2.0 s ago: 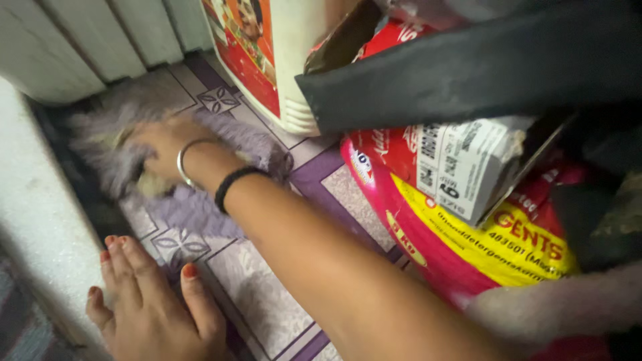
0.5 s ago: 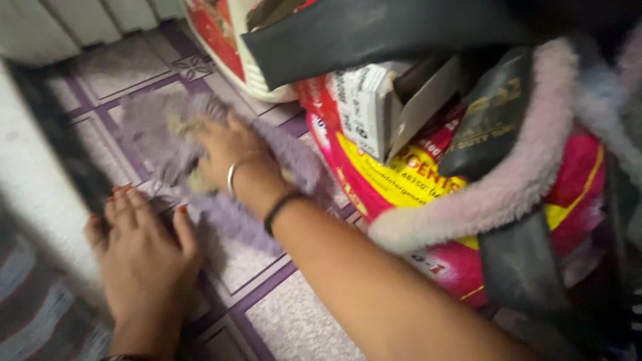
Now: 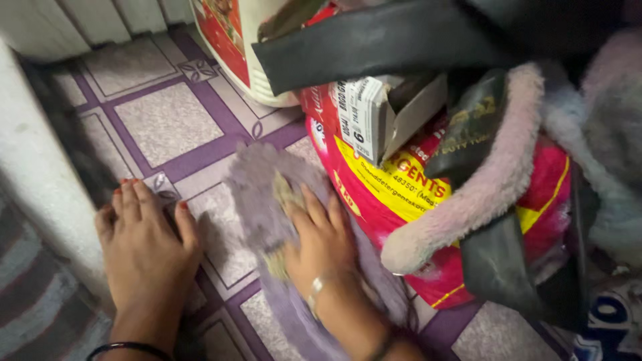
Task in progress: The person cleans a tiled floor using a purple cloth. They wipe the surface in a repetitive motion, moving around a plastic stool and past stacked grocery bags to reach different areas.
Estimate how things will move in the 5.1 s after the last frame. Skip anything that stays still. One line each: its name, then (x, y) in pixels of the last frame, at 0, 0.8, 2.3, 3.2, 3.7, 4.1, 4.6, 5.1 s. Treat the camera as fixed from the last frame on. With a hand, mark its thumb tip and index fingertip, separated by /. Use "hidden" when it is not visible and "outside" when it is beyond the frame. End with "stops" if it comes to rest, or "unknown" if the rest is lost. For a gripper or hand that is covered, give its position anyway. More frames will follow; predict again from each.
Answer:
purple knitted cloth: (306, 251) (221, 264) (270, 226) (288, 283) (278, 252) (235, 188) (244, 219) (265, 243)
left hand: (181, 206)/(134, 181) (158, 239)/(128, 212) (241, 260)/(206, 230) (218, 239)/(182, 212) (219, 235)/(193, 205) (199, 195)/(165, 168) (167, 292)/(136, 257) (165, 280)/(120, 245)
right hand: (292, 245)/(291, 204) (175, 282)/(162, 244) (267, 224)/(253, 190) (281, 287)/(261, 258) (262, 267)/(240, 224) (205, 194)/(195, 163) (227, 216)/(215, 182) (262, 235)/(242, 210)

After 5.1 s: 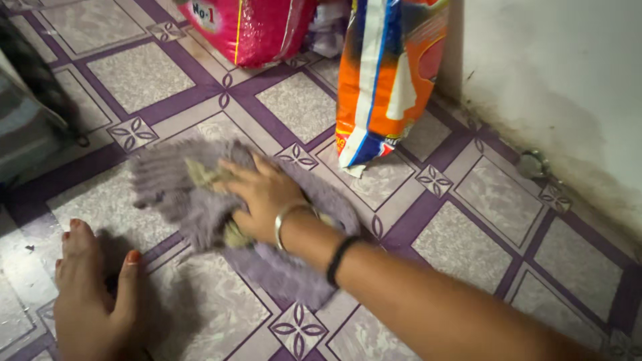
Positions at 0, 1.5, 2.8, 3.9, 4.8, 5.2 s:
purple knitted cloth: (246, 219) (236, 272) (467, 213) (318, 179) (396, 309) (400, 313)
left hand: (136, 258)/(84, 222) (125, 313)/(72, 292) (291, 239)/(256, 208) (316, 232)/(281, 200) (366, 282)/(361, 232) (385, 268)/(373, 223)
right hand: (241, 211)/(219, 185) (231, 270)/(212, 232) (465, 203)/(462, 179) (304, 176)/(290, 150) (382, 306)/(374, 254) (391, 295)/(394, 253)

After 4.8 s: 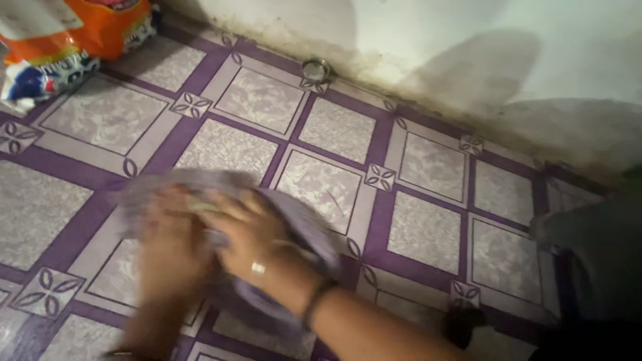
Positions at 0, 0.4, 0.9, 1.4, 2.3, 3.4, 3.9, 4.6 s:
purple knitted cloth: (236, 246) (253, 251) (329, 183) (289, 142) (280, 144) (363, 179) (287, 227) (334, 200)
small steel bowl: (316, 70) (316, 70) (316, 70) (274, 62) (159, 26) stops
left hand: (205, 235)/(184, 191) (223, 216)/(200, 181) (184, 241)/(160, 205) (231, 218)/(205, 181) (250, 224)/(222, 184) (189, 221)/(143, 192) (213, 218)/(178, 186) (206, 223)/(173, 190)
right hand: (224, 248)/(196, 204) (242, 239)/(231, 201) (318, 174)/(318, 141) (272, 122)/(276, 95) (282, 144)/(264, 113) (345, 171)/(343, 137) (270, 237)/(256, 188) (306, 206)/(310, 179)

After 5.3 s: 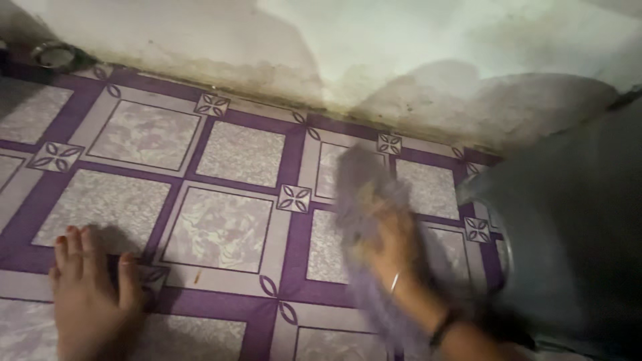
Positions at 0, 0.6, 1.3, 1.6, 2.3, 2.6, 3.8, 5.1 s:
purple knitted cloth: (386, 246) (353, 266) (224, 334) (166, 338) (128, 252) (93, 247) outside outside
left hand: (128, 257)/(84, 226) (124, 257)/(88, 224) (126, 274)/(91, 235) outside outside outside outside outside
right hand: (366, 235)/(370, 201) (352, 259)/(335, 232) (178, 355)/(162, 317) (178, 349)/(132, 327) (107, 250)/(72, 229) (62, 251)/(31, 227) outside outside

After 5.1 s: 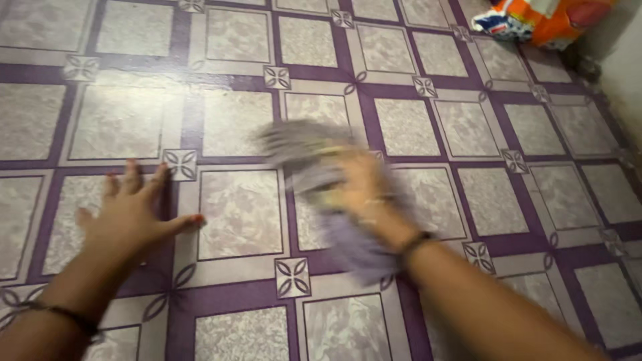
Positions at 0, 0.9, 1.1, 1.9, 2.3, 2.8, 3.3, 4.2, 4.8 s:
purple knitted cloth: (341, 196) (335, 237) (532, 270) (404, 251) (595, 273) (434, 147) (452, 242) (514, 334) (300, 251)
right hand: (335, 176)/(321, 167) (314, 271)/(317, 226) (518, 263)/(516, 241) (360, 232)/(369, 210) (567, 237)/(594, 237) (386, 145)/(395, 114) (429, 228)/(428, 197) (457, 287)/(461, 271) (258, 249)/(269, 200)

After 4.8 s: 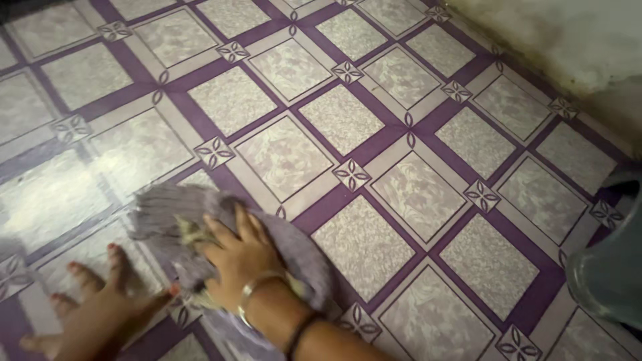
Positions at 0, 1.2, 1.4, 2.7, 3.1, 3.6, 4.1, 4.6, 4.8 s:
purple knitted cloth: (236, 266) (323, 215) (289, 273) (520, 360) stops
left hand: (178, 286)/(109, 246) (203, 299)/(142, 248) (205, 284)/(146, 235) outside outside outside (605, 176)/(629, 44) (570, 99)/outside (499, 58)/outside
right hand: (208, 280)/(203, 234) (303, 213)/(294, 177) (280, 283)/(261, 248) outside outside outside outside (584, 112)/(630, 24) (517, 91)/outside

